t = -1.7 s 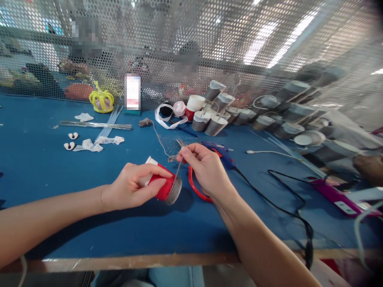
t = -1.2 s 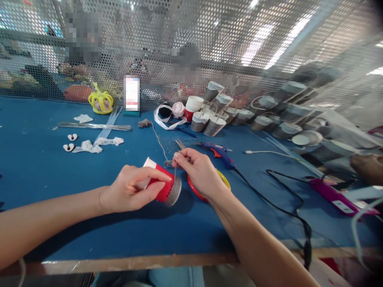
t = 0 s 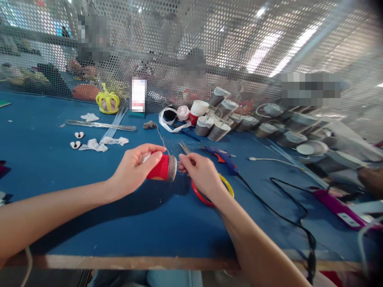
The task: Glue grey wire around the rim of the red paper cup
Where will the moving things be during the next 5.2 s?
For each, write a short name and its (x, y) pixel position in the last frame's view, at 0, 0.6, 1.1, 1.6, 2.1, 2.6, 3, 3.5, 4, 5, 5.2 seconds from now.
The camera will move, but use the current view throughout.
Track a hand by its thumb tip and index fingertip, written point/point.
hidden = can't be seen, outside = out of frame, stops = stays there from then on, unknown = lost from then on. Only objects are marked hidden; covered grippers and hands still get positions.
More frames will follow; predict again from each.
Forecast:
grey yarn strand: (175, 159) (167, 154) (168, 154) (168, 154) (168, 154) (167, 154) (167, 154) (167, 153) (167, 154) (172, 154) (169, 151)
left hand: (162, 155)/(166, 154) (162, 161)/(166, 152) (162, 163)/(167, 153) (162, 162)/(167, 153) (162, 164)/(168, 153) (162, 162)/(167, 152) (162, 162)/(167, 152) (161, 161)/(166, 151) (163, 161)/(168, 152) (168, 167)/(173, 154) (169, 170)/(176, 158)
right hand: (178, 155)/(180, 167) (170, 166)/(170, 168) (171, 168)/(170, 170) (170, 167)/(170, 170) (171, 168)/(171, 170) (170, 169)/(171, 171) (171, 168)/(172, 171) (172, 167)/(172, 170) (171, 170)/(171, 171) (184, 151)/(175, 154) (185, 150)/(168, 155)

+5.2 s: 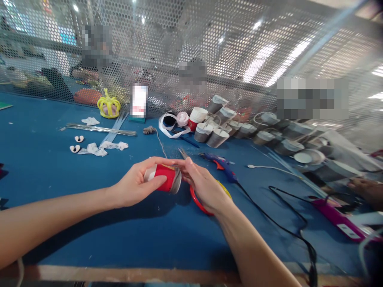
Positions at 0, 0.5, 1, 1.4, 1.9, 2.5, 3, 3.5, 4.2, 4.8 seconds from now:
red paper cup: (164, 178) (161, 174) (165, 186) (167, 192) (170, 202) (174, 218) (164, 182) (160, 171) (156, 173) (156, 174)
blue hot glue gun: (221, 163) (221, 163) (221, 163) (221, 163) (221, 163) (221, 163) (221, 163) (221, 159) (203, 172) (199, 177)
grey yarn strand: (168, 158) (169, 160) (172, 157) (151, 150) (148, 159) (156, 153) (148, 145) stops
left hand: (168, 176)/(175, 165) (164, 171)/(169, 161) (167, 184)/(177, 175) (166, 191)/(177, 186) (169, 202)/(182, 196) (169, 222)/(190, 218) (164, 176)/(172, 175) (158, 170)/(167, 165) (156, 168)/(160, 166) (157, 169)/(161, 166)
right hand: (184, 157)/(167, 161) (186, 155)/(178, 166) (187, 143)/(172, 149) (159, 129)/(148, 140) (154, 124)/(148, 141) (156, 118)/(142, 135) (185, 121)/(184, 130) (218, 167)/(221, 169) (191, 182)/(202, 195) (188, 185)/(201, 194)

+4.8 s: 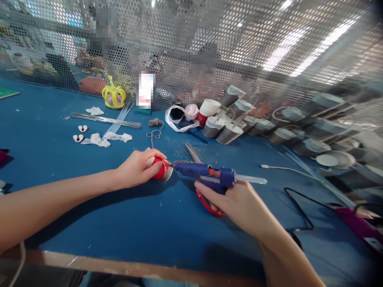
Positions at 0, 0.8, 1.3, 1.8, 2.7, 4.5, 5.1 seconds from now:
blue hot glue gun: (208, 175) (208, 180) (210, 179) (209, 184) (210, 176) hidden (206, 171)
left hand: (161, 163)/(166, 161) (161, 162)/(166, 160) (161, 168)/(168, 163) (161, 166)/(167, 163) (161, 171)/(168, 166) (162, 170)/(168, 168) (161, 173)/(169, 171)

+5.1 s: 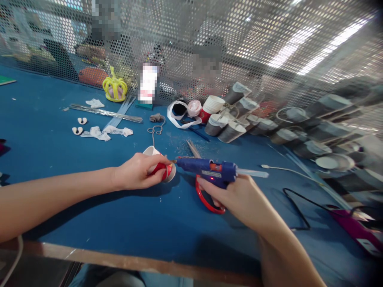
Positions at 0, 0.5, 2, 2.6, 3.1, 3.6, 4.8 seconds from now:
red paper cup: (161, 167) (162, 166) (163, 164) (170, 176) (174, 184) (173, 183) (172, 188)
blue hot glue gun: (210, 170) (216, 178) (247, 147) (230, 156) (233, 163) stops
grey yarn strand: (154, 132) (154, 132) (154, 132) (154, 132) (160, 148) (183, 152) (181, 162)
left hand: (162, 169)/(170, 167) (163, 168)/(169, 164) (164, 172)/(173, 168) (166, 191)/(181, 187) (170, 201)/(189, 201) (169, 188)/(184, 182) (168, 188)/(179, 186)
right hand: (199, 178)/(218, 196) (199, 184)/(214, 199) (229, 156)/(234, 157) (229, 153)/(240, 169) (199, 144)/(165, 170) (197, 160)/(191, 165) (191, 156)/(189, 168)

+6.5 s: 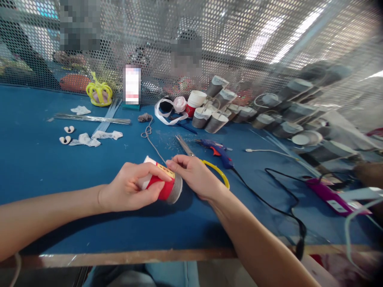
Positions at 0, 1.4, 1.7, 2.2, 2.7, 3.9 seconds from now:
red paper cup: (164, 182) (153, 162) (153, 162) (159, 162) (157, 166) (162, 183)
grey yarn strand: (165, 162) (146, 139) (146, 139) (146, 140) (170, 153) (147, 133)
left hand: (159, 181)/(168, 183) (152, 149)/(155, 144) (153, 150)/(156, 143) (161, 168)/(169, 150) (162, 158)/(165, 145) (164, 183)/(175, 172)
right hand: (164, 160)/(175, 173) (162, 166)/(169, 166) (165, 165)/(170, 167) (173, 156)/(178, 162) (178, 154)/(176, 159) (197, 134)/(172, 147)

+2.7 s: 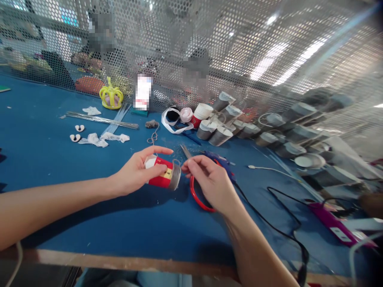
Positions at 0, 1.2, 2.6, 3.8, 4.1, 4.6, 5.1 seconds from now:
red paper cup: (163, 172) (167, 191) (162, 179) (158, 170) stops
blue hot glue gun: (222, 163) (222, 163) (219, 161) (203, 178) (205, 180) stops
grey yarn strand: (176, 161) (155, 140) stops
left hand: (170, 166)/(172, 153) (168, 191)/(180, 180) (163, 173)/(166, 173) (159, 162)/(160, 163) stops
right hand: (185, 163)/(182, 168) (206, 147)/(179, 156) (222, 169)/(224, 171) (191, 186)/(203, 199) (192, 188)/(204, 201) (192, 188)/(204, 203) (193, 190)/(201, 203)

